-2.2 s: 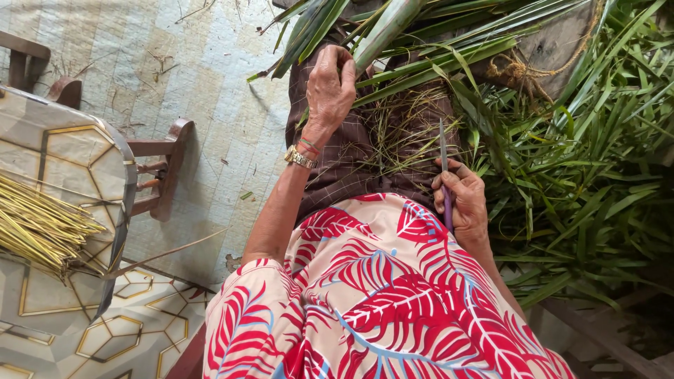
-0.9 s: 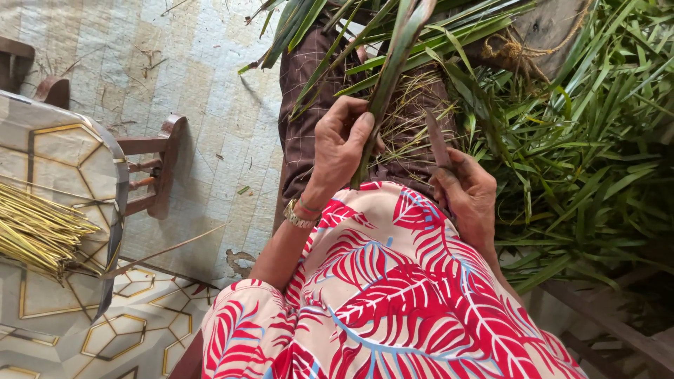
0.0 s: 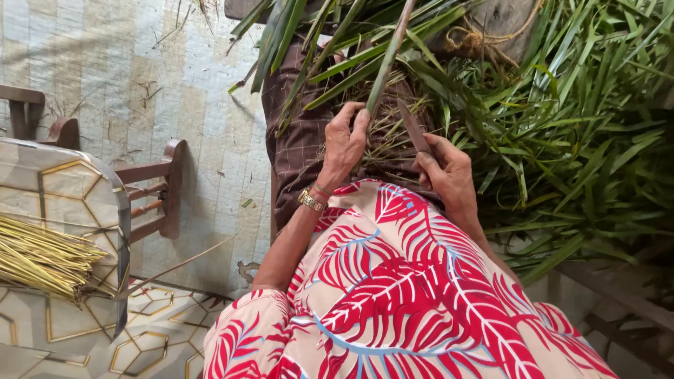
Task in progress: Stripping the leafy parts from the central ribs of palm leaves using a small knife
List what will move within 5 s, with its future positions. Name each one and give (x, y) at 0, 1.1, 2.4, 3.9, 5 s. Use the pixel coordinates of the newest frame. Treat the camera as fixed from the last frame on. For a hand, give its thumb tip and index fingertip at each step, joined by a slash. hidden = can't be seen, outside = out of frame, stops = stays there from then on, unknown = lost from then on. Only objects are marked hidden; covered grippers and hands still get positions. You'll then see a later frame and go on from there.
small knife with purple handle: (421, 147) (409, 143) (497, 98) (454, 120) (417, 135)
palm leaflet with central rib: (391, 55) (400, 92) (423, 112) (372, 74) (436, 104)
left hand: (367, 113)/(371, 110) (382, 127)/(383, 121) (357, 138)/(358, 134) (376, 101)/(374, 98) (408, 130)/(421, 114)
right hand: (421, 157)/(420, 139) (411, 154)/(404, 138) (497, 89)/(504, 81) (433, 106)/(438, 115) (417, 143)/(416, 115)

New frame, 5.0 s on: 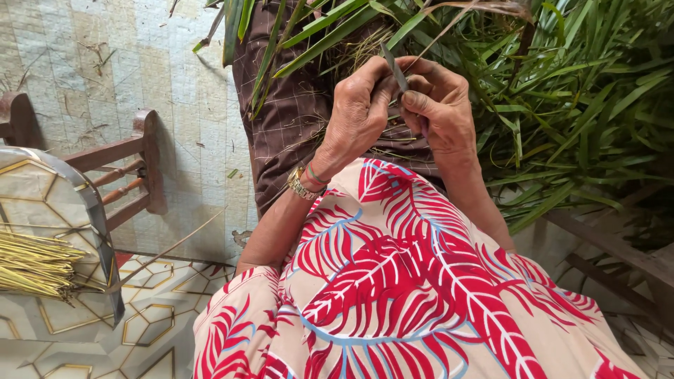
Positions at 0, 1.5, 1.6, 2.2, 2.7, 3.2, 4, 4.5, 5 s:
small knife with purple handle: (404, 89) (511, 61) (518, 64) (482, 59) (490, 57) (585, 44) (483, 51) (421, 82) (469, 62)
palm leaflet with central rib: (427, 49) (440, 70) (452, 84) (452, 65) (439, 72) (287, 99) (402, 75) (412, 77) (423, 76)
left hand: (394, 85)/(408, 65) (335, 142)/(340, 126) (342, 179)/(358, 134) (420, 113)/(413, 83) (387, 108)/(390, 105) (308, 60)/(315, 60) (386, 83)/(388, 85) (401, 80)/(404, 84) (386, 107)/(388, 114)
right hand: (405, 99)/(403, 64) (537, 28)/(529, 23) (542, 28)/(536, 25) (492, 37)/(489, 22) (504, 33)/(494, 20) (611, 18)/(610, 16) (481, 24)/(480, 12) (425, 80)/(420, 57) (480, 33)/(471, 22)

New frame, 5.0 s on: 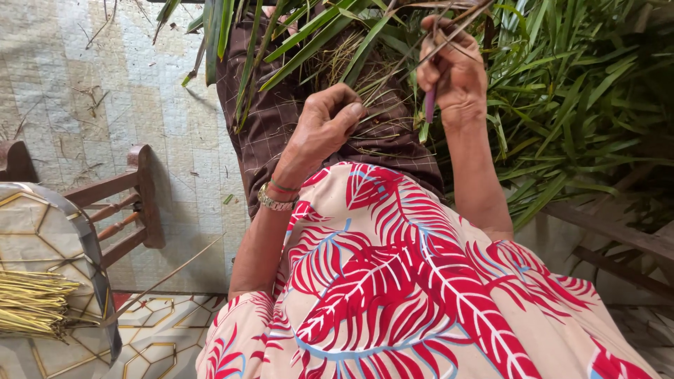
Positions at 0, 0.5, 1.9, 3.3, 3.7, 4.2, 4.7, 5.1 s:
small knife with purple handle: (433, 58) (474, 45) (521, 44) (466, 52) (493, 42) (566, 44) (427, 80) (366, 112)
palm leaflet with central rib: (390, 76) (393, 76) (290, 82) (371, 70) (385, 70) (260, 68) (317, 70) (376, 65)
left hand: (358, 109)/(361, 115) (309, 144)/(308, 148) (273, 116)/(277, 111) (288, 126)/(289, 125) (273, 137)/(272, 134) (246, 133)/(246, 131) (287, 111)/(293, 110) (333, 107)/(340, 105)
right hand: (439, 30)/(429, 21) (489, 16)/(485, 4) (535, 18)/(540, 8) (478, 21)/(471, 9) (508, 9)/outside (596, 11)/(591, 2) (426, 78)/(426, 56) (367, 114)/(361, 83)

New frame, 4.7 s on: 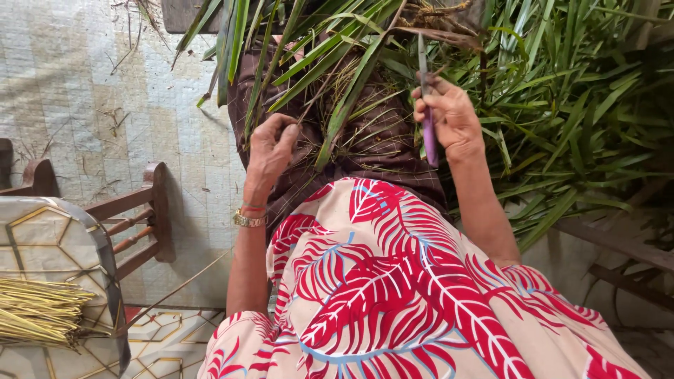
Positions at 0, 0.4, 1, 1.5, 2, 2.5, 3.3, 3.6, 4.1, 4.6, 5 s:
small knife with purple handle: (425, 97) (367, 127) (419, 78) (465, 65) (385, 104) (441, 71) (418, 79) (454, 66) (432, 69) (466, 61) (355, 127)
palm leaflet with central rib: (321, 89) (375, 84) (377, 103) (389, 90) (368, 108) (389, 82) (389, 84) (389, 80) (381, 87) (316, 85) (359, 81)
left hand: (293, 128)/(298, 127) (336, 123)/(343, 122) (337, 134)/(341, 137) (325, 145)/(327, 143) (356, 116)/(358, 115) (343, 118)/(346, 121) (346, 115)/(348, 112) (331, 123)/(331, 118) (327, 127)/(326, 126) (286, 120)/(286, 116) (318, 80)/(311, 75)
right hand: (425, 95)/(425, 75) (368, 130)/(362, 101) (417, 74)/(405, 57) (465, 46)/(458, 29) (384, 106)/(381, 89) (436, 64)/(427, 43) (418, 80)/(406, 60) (457, 51)/(447, 32) (431, 60)/(419, 42) (469, 34)/(464, 14) (357, 135)/(344, 105)

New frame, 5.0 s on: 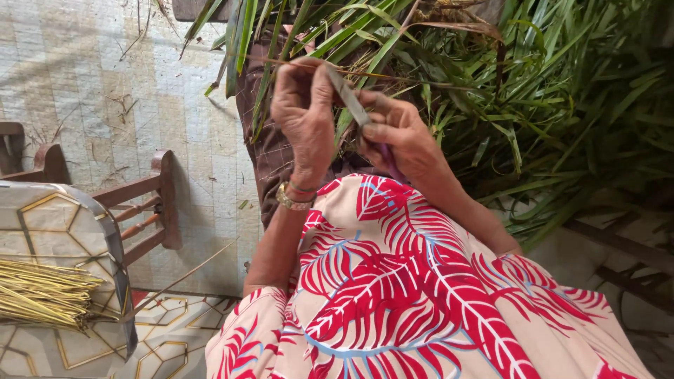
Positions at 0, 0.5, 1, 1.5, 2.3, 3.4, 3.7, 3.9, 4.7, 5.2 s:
small knife with purple handle: (366, 123) (376, 100) (422, 77) (381, 110) (484, 72) (379, 118) (418, 87) (421, 93) (407, 92) (376, 105)
palm leaflet with central rib: (374, 76) (352, 86) (354, 91) (352, 94) (351, 102) (358, 105) (347, 103) (338, 98) (328, 93) (342, 104)
left hand: (331, 73)/(324, 68) (349, 91)/(347, 88) (334, 104)/(333, 104) (346, 103)/(342, 99) (327, 123)/(322, 118) (351, 118)/(349, 111) (340, 118)/(333, 113) (332, 109)/(325, 104) (323, 103)/(321, 103) (350, 112)/(345, 110)
right hand: (369, 131)/(356, 100) (376, 100)/(365, 72) (425, 62)/(414, 47) (382, 113)/(368, 84) (483, 53)/(476, 38) (381, 122)/(363, 90) (418, 77)/(405, 53) (429, 84)/(416, 52) (412, 76)/(403, 50) (376, 100)/(358, 87)

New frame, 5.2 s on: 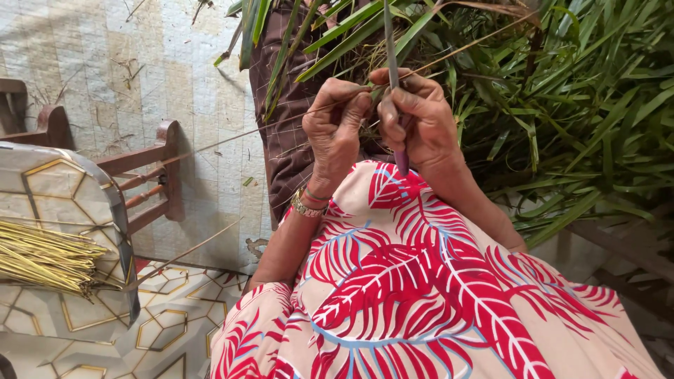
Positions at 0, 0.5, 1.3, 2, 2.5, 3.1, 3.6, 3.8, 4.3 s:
small knife with purple handle: (396, 95) (445, 71) (481, 74) (487, 81) (460, 86) (437, 101) stops
palm leaflet with central rib: (360, 92) (300, 110) (52, 196) (33, 240) hidden hidden hidden hidden hidden
green palm leaflet: (343, 47) (343, 47) (343, 47) (343, 47) (343, 47) (343, 47) (371, 28) (380, 32) (394, 38)
left hand: (368, 100)/(363, 98) (324, 113)/(315, 108) (45, 183)/(49, 184) (11, 227)/(3, 235) (289, 88)/(287, 89) (358, 73)/(351, 64) (338, 51)/(339, 48) (345, 67)/(344, 62) (382, 122)/(365, 64)
right hand: (397, 90)/(379, 74) (456, 53)/(439, 45) (493, 56)/(481, 48) (498, 62)/(488, 54) (465, 74)/(454, 66) (435, 94)/(427, 85) (434, 95)/(426, 87) (431, 96)/(424, 87) (438, 97)/(438, 90)

